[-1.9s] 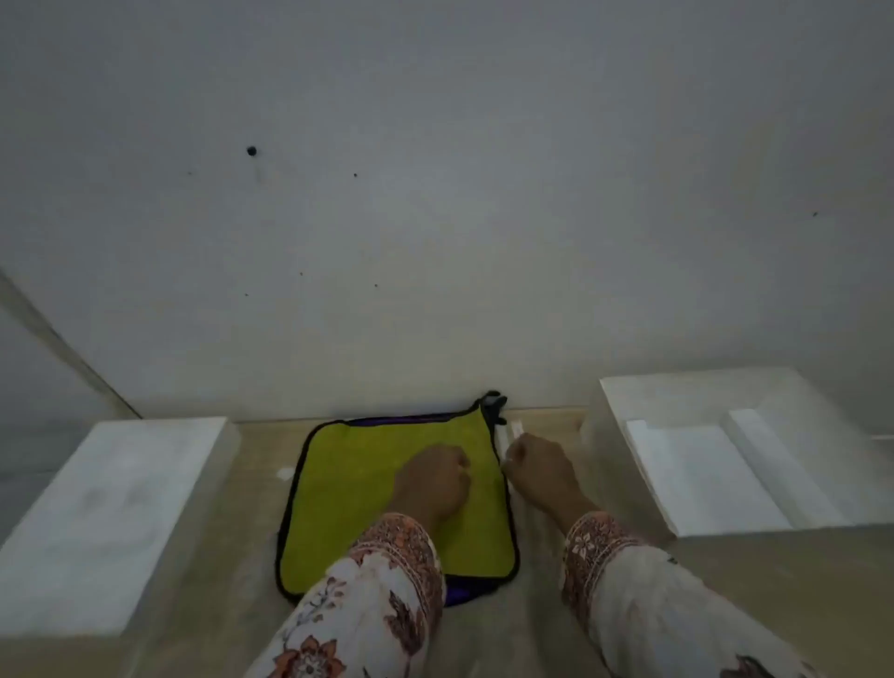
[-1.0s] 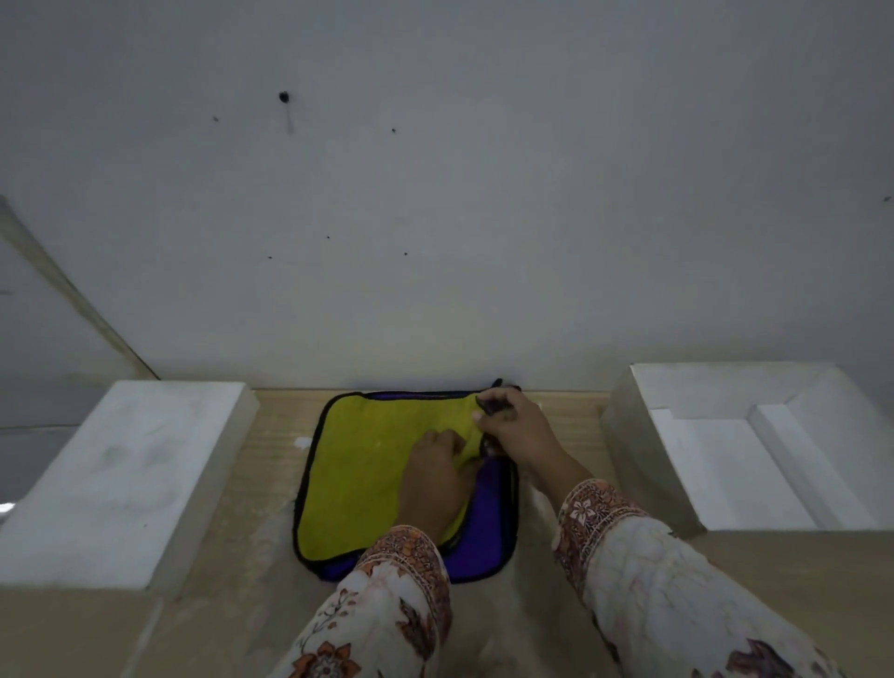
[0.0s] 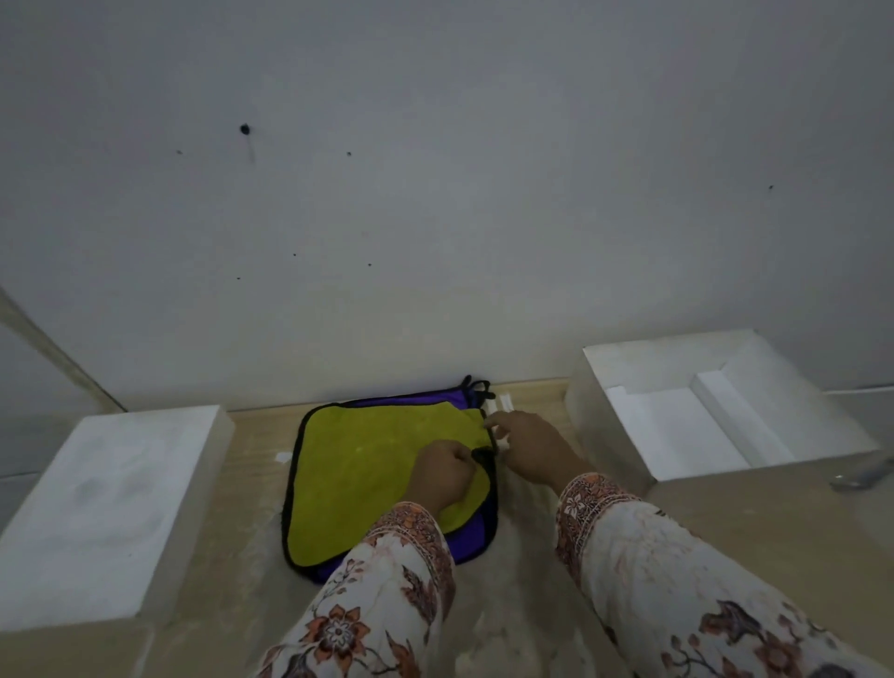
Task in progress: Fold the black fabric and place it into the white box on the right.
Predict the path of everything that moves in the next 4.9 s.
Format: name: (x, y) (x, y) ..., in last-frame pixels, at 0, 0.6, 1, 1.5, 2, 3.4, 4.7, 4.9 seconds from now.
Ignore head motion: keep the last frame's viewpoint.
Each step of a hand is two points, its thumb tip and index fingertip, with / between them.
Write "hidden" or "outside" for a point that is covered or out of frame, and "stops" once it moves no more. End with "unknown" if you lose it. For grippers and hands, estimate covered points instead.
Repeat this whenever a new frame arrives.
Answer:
yellow and dark grey cloth: (380, 475) (368, 466) (371, 463) (359, 400) (342, 390) (384, 528) (395, 486) (400, 483)
left hand: (468, 463)/(472, 476) (458, 457)/(457, 465) (451, 434)/(452, 442) (317, 309)/(323, 313) (269, 279)/(275, 292) (312, 572)/(301, 594) (356, 481)/(333, 450) (374, 483)/(364, 448)
right hand: (502, 448)/(486, 430) (485, 428)/(473, 426) (490, 415)/(477, 412) (381, 357)/(396, 339) (447, 299)/(453, 306) (455, 560)/(474, 566) (432, 469)/(457, 430) (427, 460)/(449, 424)

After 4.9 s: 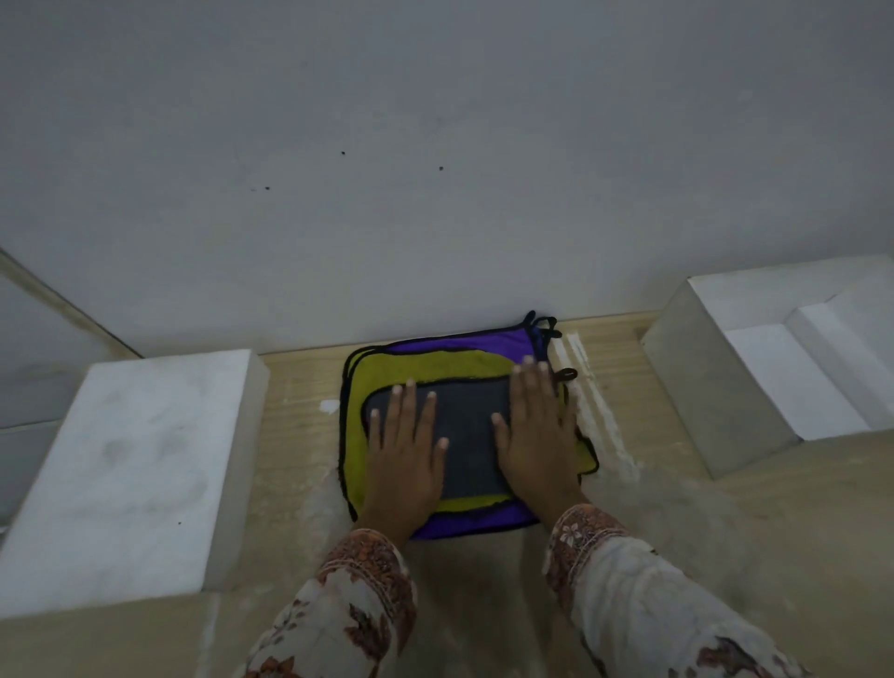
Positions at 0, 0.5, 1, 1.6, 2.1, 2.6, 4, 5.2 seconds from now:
yellow and dark grey cloth: (468, 436) (455, 446) (465, 437) (459, 439) (489, 437) (498, 434) (520, 416) (548, 422)
left hand: (441, 437)/(423, 397) (409, 510)/(381, 439) (379, 475)/(376, 471) (381, 407)/(375, 420) (444, 396)/(437, 390) (426, 408)/(426, 389) (488, 404)/(477, 368) (556, 392)/(529, 404)
right hand: (499, 411)/(521, 369) (514, 464)/(539, 413) (396, 484)/(403, 468) (393, 489)/(398, 487) (471, 471)/(486, 497) (430, 469)/(441, 419) (470, 460)/(494, 414) (550, 458)/(560, 418)

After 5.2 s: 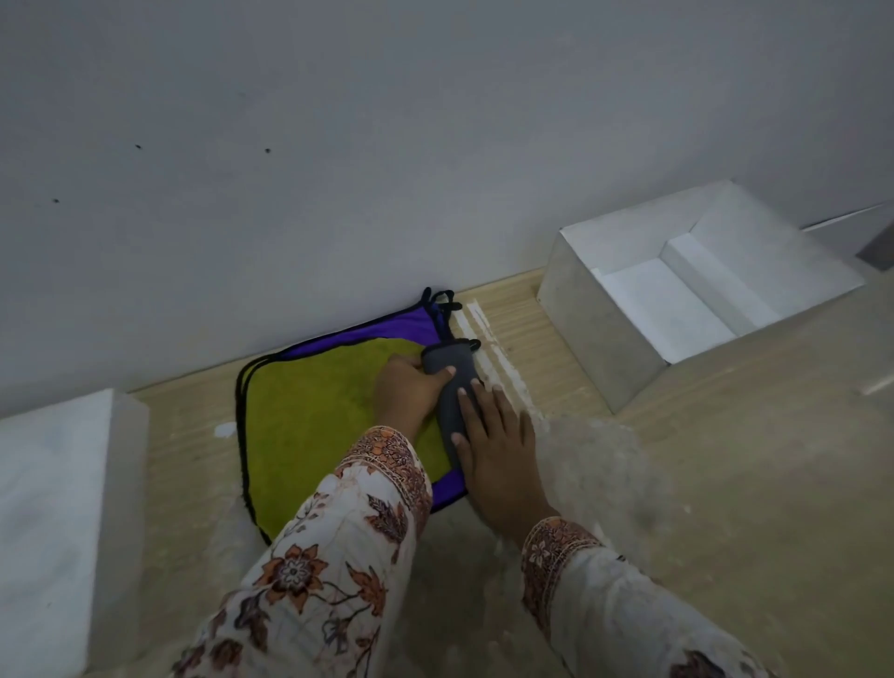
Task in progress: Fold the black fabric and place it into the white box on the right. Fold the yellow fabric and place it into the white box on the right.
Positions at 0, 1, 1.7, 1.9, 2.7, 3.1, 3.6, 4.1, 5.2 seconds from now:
yellow and dark grey cloth: (453, 396) (519, 380) (683, 262) (659, 287) (654, 305) (657, 304) (643, 300) stops
yellow and dark grey cloth: (328, 426) (328, 426) (328, 426) (328, 426) (328, 426) (328, 426) (328, 426) (328, 426) (304, 409)
left hand: (458, 364)/(436, 381) (489, 317)/(472, 301) (631, 240)/(623, 224) (633, 253)/(631, 234) (632, 308)/(634, 280) (633, 305)/(639, 275) (589, 227)/(589, 211) (473, 395)/(465, 400) (393, 381)/(359, 378)
right hand: (458, 431)/(464, 389) (543, 312)/(497, 339) (681, 244)/(664, 243) (659, 268)/(645, 267) (663, 302)/(660, 293) (666, 301)/(659, 297) (630, 201)/(613, 199) (493, 352)/(480, 352) (426, 350)/(423, 335)

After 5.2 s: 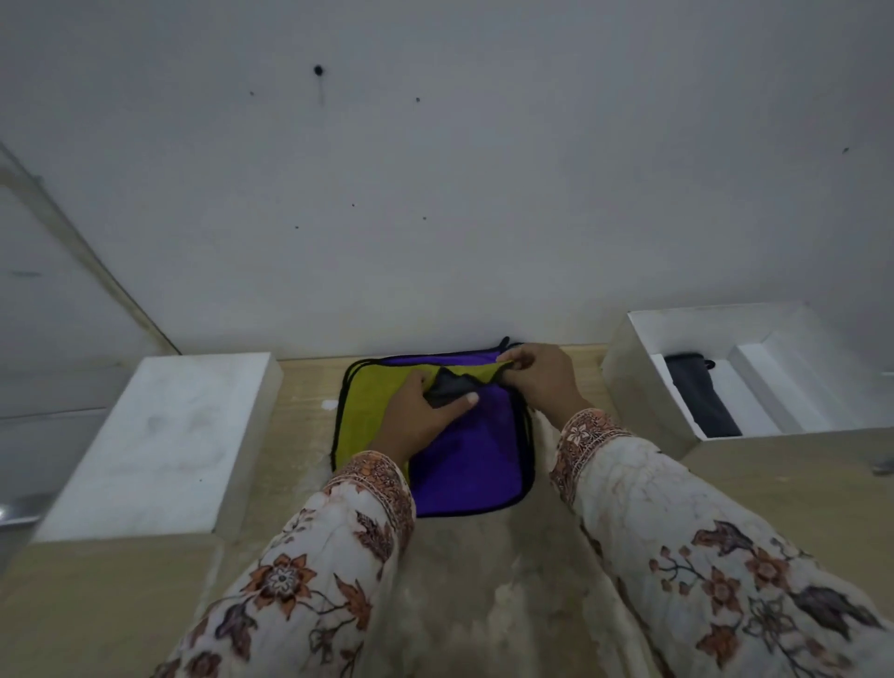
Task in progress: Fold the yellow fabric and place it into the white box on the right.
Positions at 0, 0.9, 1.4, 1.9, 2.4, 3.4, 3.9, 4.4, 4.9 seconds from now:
yellow and dark grey cloth: (391, 403) (431, 381) (413, 263) (432, 426) (437, 462) (436, 439) (442, 437) (435, 437) (447, 426)
left hand: (467, 391)/(441, 386) (370, 314)/(372, 334) (324, 172)/(349, 207) (384, 448)/(381, 472) (377, 497)/(370, 510) (366, 385)/(355, 380) (405, 430)/(383, 399) (380, 487)/(380, 451) (363, 436)/(364, 433)
right hand: (496, 378)/(497, 366) (499, 336)/(501, 334) (494, 187)/(491, 192) (474, 435)/(496, 446) (489, 503)/(511, 502) (489, 365)/(492, 355) (469, 416)/(501, 386) (466, 471)/(484, 427) (371, 466)/(379, 427)

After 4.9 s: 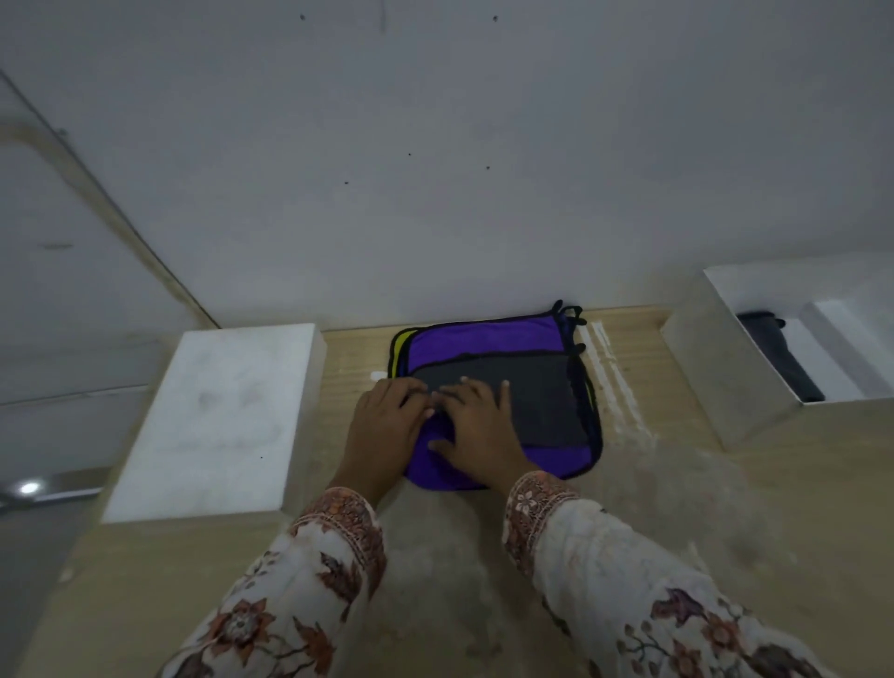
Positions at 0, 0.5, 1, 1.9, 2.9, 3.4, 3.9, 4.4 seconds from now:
yellow and dark grey cloth: (503, 396) (497, 391) (519, 393) (521, 395) (539, 387) (541, 382) (577, 389) (580, 384)
left hand: (426, 409)/(426, 405) (400, 369)/(415, 406) (458, 354)/(449, 357) (465, 363)/(446, 359) (515, 357)/(510, 340) (511, 355)/(494, 351) (556, 347)/(533, 351) (571, 354)/(556, 350)
right hand: (434, 438)/(437, 398) (433, 401)/(435, 403) (492, 425)/(492, 414) (450, 429)/(471, 389) (555, 415)/(557, 399) (498, 415)/(516, 386) (601, 395)/(601, 381) (592, 400)/(613, 371)

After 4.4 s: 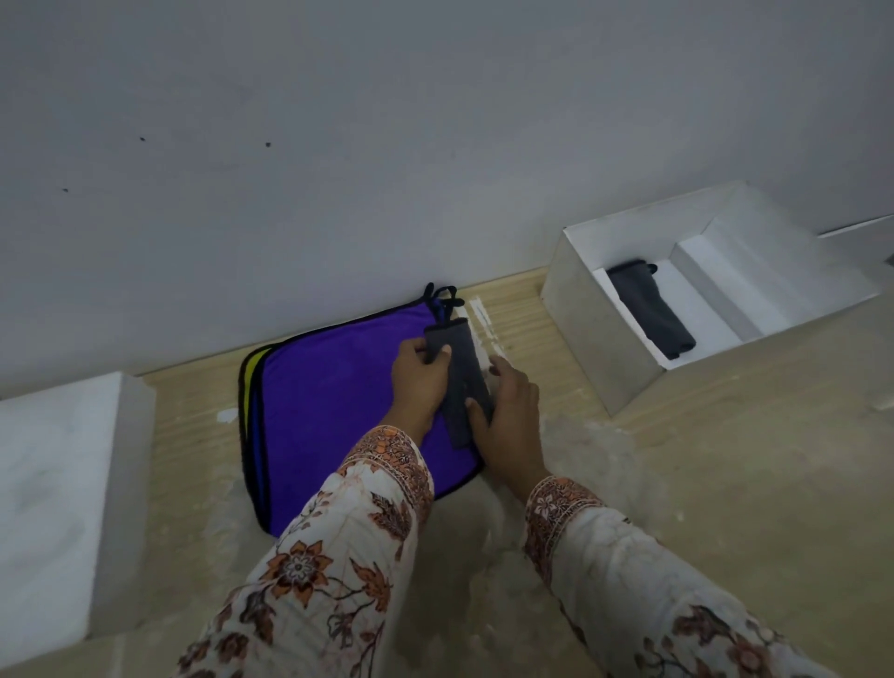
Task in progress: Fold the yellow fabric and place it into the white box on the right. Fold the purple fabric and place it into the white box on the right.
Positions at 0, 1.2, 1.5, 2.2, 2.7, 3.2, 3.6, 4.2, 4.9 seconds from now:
yellow and dark grey cloth: (651, 308) (651, 308) (666, 310) (650, 314) (653, 311) (673, 310) (652, 306) stops
yellow and dark grey cloth: (460, 379) (730, 229) (725, 252) (711, 287) (704, 291) (714, 291) (707, 293) (696, 297) (696, 297)
left hand: (445, 347)/(432, 343) (652, 218)/(638, 215) (676, 254)/(661, 239) (666, 331)/(649, 284) (669, 338)/(652, 287) (682, 312)/(661, 281) (598, 228)/(589, 213) (451, 446)/(441, 439) (444, 444)/(435, 437)
right hand: (472, 396)/(491, 358) (702, 224)/(690, 228) (711, 248)/(706, 249) (687, 278)/(678, 258) (688, 283)/(672, 262) (701, 285)/(691, 274) (641, 179)/(624, 171) (474, 423)/(475, 418) (461, 416)/(454, 414)

